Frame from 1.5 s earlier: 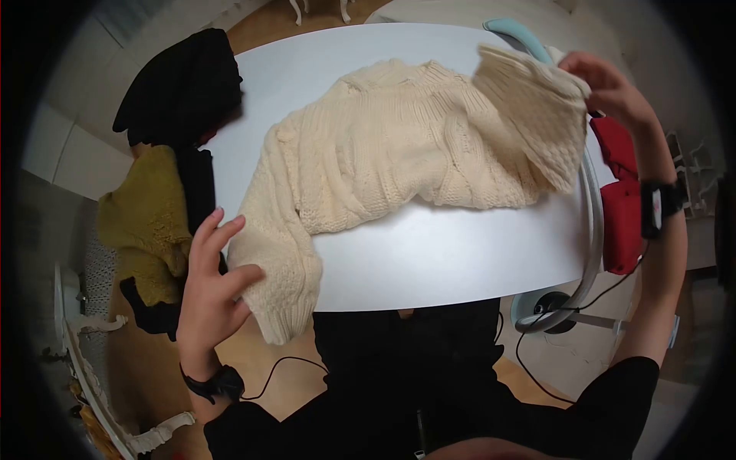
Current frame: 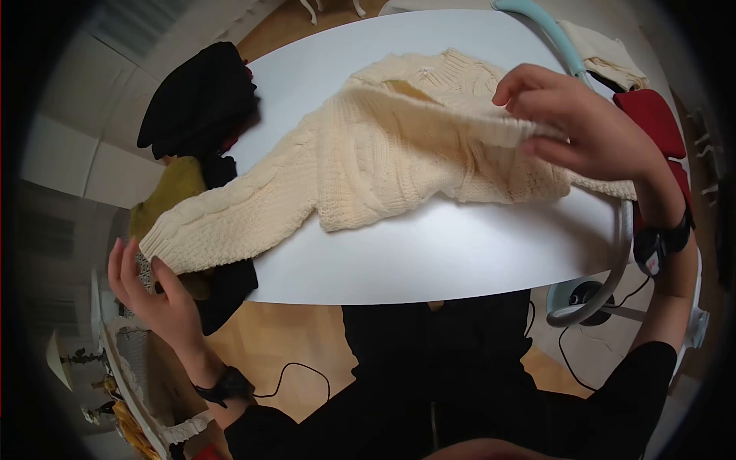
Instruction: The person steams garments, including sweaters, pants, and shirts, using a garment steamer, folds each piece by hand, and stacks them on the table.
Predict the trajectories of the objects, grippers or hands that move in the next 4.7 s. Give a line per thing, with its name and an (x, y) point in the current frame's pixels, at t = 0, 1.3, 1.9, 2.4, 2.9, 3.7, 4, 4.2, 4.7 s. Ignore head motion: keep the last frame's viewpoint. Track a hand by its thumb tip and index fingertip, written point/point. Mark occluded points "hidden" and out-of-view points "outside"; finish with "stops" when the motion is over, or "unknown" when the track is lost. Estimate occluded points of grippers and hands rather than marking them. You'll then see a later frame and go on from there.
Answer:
cream cable-knit sweater: (408, 144) (440, 196) (439, 168) (460, 161) stops
light blue garment steamer head with hose: (550, 29) (550, 29) (550, 29) (550, 29) outside (635, 29) hidden hidden (463, 7)
left hand: (157, 259)/(139, 235) (388, 109)/(371, 81) (394, 85)/(378, 61) (423, 41)/(436, 44) (453, 57)/(460, 62) (457, 63)/(461, 73) (456, 60)/(461, 69) (448, 52)/(454, 60) (391, 38)/(397, 35)
right hand: (531, 146)/(532, 126) (456, 91)/(452, 65) (459, 79)/(452, 55) (471, 77)/(465, 64) (526, 22)/(536, 10) (624, 34)/(633, 28) (678, 79)/(682, 81) unknown

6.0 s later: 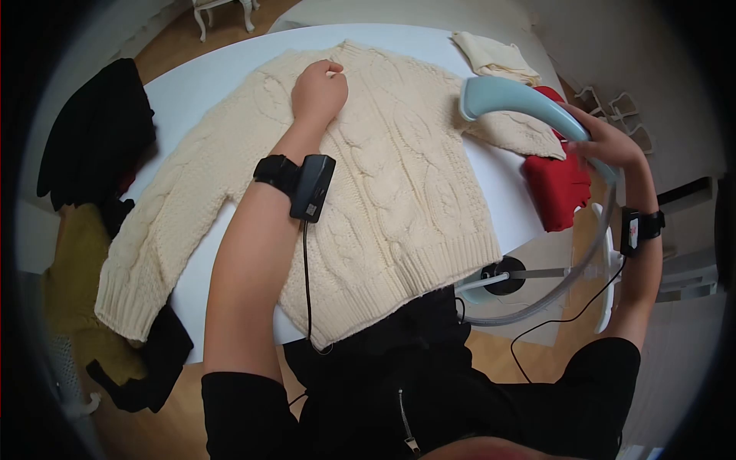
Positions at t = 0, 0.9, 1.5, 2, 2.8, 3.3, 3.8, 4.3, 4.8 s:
cream cable-knit sweater: (374, 172) (374, 172) (374, 172) (374, 172) (374, 172) (334, 208) (320, 222) (348, 199) (335, 186)
light blue garment steamer head with hose: (523, 101) (480, 221) (460, 157) (270, 96) (399, 296) (137, 347) (93, 363) (219, 188) (438, 77)
left hand: (337, 78)/(336, 71) (302, 116)/(301, 97) (277, 109)/(274, 91) (172, 136)/(187, 120) (228, 140)/(221, 130) (108, 319)/(105, 330) unknown
right hand: (572, 150)/(555, 107) (560, 256)/(529, 200) (555, 220)/(530, 149) (340, 104)/(332, 71) (535, 305)/(473, 260) (324, 267)/(238, 208) (252, 284)/(179, 223) (317, 170)/(286, 136) (481, 120)/(468, 90)

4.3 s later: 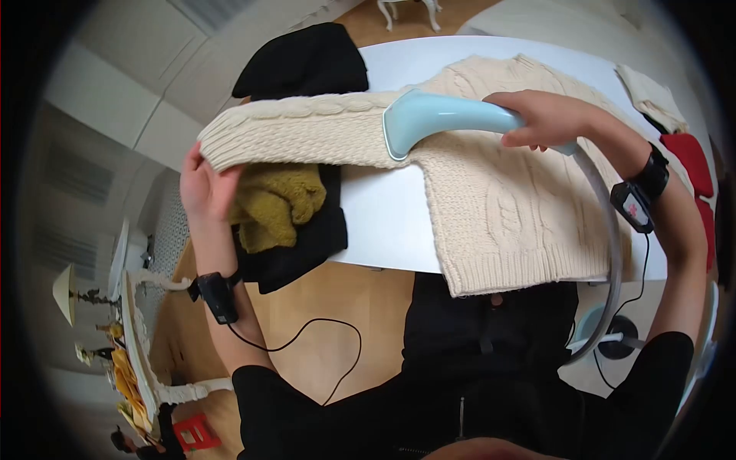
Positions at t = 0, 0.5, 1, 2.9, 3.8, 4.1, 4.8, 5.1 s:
cream cable-knit sweater: (523, 178) (514, 175) (532, 166) (529, 179) (507, 182) (519, 173) (530, 176) (527, 177)
light blue garment steamer head with hose: (451, 115) (586, 93) (621, 59) (620, 75) stops
left hand: (199, 145)/(221, 122) (202, 163)/(216, 147) (307, 235)/(307, 226) (459, 208)/(444, 193) (445, 97)/(435, 102) (465, 117)/(454, 124) (453, 110)/(439, 111) (455, 111)/(441, 109)
right hand: (509, 140)/(488, 112) (629, 140)/(621, 114) (629, 85)/(637, 83) (524, 65)/(506, 69) (558, 47)/(526, 49) (553, 48)/(526, 56) (639, 127)/(640, 122) (629, 93)/(622, 76)

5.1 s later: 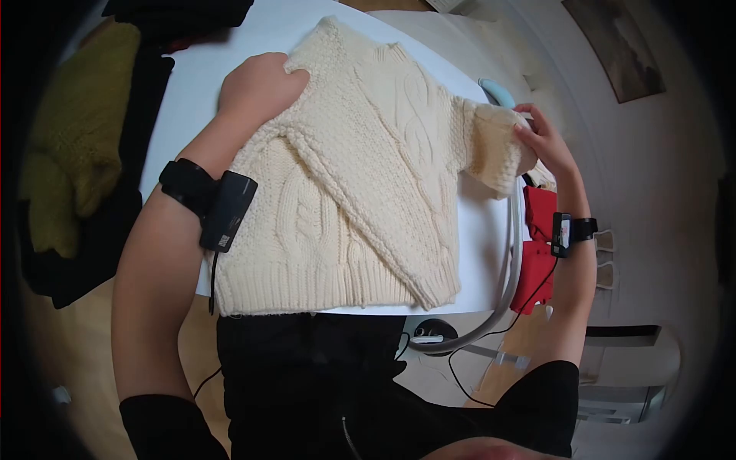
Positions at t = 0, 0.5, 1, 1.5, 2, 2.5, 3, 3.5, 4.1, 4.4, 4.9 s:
cream cable-knit sweater: (351, 172) (316, 187) (334, 189) (372, 171) (378, 183) (357, 213) (586, 222) (396, 136) (375, 30) (335, 1) (306, 28)
left hand: (298, 75)/(282, 69) (301, 77)/(285, 68) (302, 82)/(287, 73) (297, 77)/(283, 73) (238, 311)/(277, 282) (210, 345)/(254, 332) (291, 14)/outside (323, 155)/(328, 108) (321, 113)/(336, 81) (334, 124)/(318, 131) (332, 123)/(316, 132)
right hand: (513, 129)/(511, 112) (409, 161)/(381, 96) (357, 283)/(332, 260) (314, 286)/(303, 270) (436, 284)/(423, 233) (456, 326)/(441, 315) (532, 131)/(515, 108) (358, 197)/(353, 131) (352, 105)/(355, 56) (329, 49)/(329, 15) (388, 59)/(364, 46)

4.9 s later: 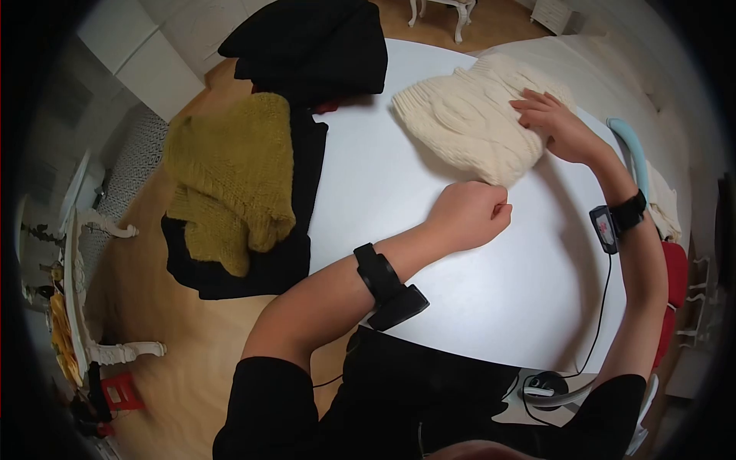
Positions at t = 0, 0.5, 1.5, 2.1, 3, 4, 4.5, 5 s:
cream cable-knit sweater: (477, 117) (456, 105) (418, 76) (422, 76) (433, 75) stops
red ribbed sweater: (676, 270) (676, 270) (676, 270) (676, 270) (676, 270) (665, 269) (670, 270) (704, 241)
left hand: (505, 208)/(491, 214) (503, 214)/(490, 220) (504, 214)/(491, 218) (502, 214)/(488, 217) (511, 185)/(497, 196) (508, 183)/(496, 194) (510, 185)/(497, 195) (513, 189)/(502, 194)
right hand: (545, 133)/(522, 119) (475, 113)/(482, 86) (433, 78)/(444, 55) (446, 83)/(453, 56) (560, 193)/(563, 191) (667, 266)/(688, 265) (691, 273)/(690, 274) unknown

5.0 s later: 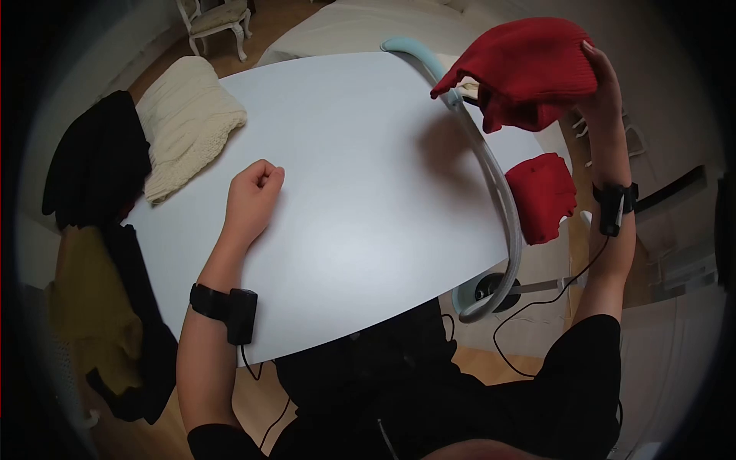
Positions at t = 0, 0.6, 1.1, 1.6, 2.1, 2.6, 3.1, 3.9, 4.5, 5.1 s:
red ribbed sweater: (529, 71) (339, 166) (355, 162) (343, 213) (350, 232) (309, 253) (321, 248) (314, 249) (300, 256) (307, 267)
left hand: (281, 172)/(276, 183) (280, 172)/(280, 160) (296, 181)/(307, 192) (355, 282)/(361, 263) (287, 236)/(292, 218) (251, 248)/(255, 219) (222, 249)/(216, 221) (273, 187)/(254, 171) (152, 172)/(170, 170) unknown
right hand: (591, 48)/(575, 38) (403, 122)/(407, 106) (415, 190)/(408, 151) (355, 168)/(343, 130) (351, 170)/(350, 159) (352, 147)/(346, 134) (364, 149)/(348, 127) (377, 162)/(347, 132) (398, 183)/(386, 164) (620, 104)/(606, 82)

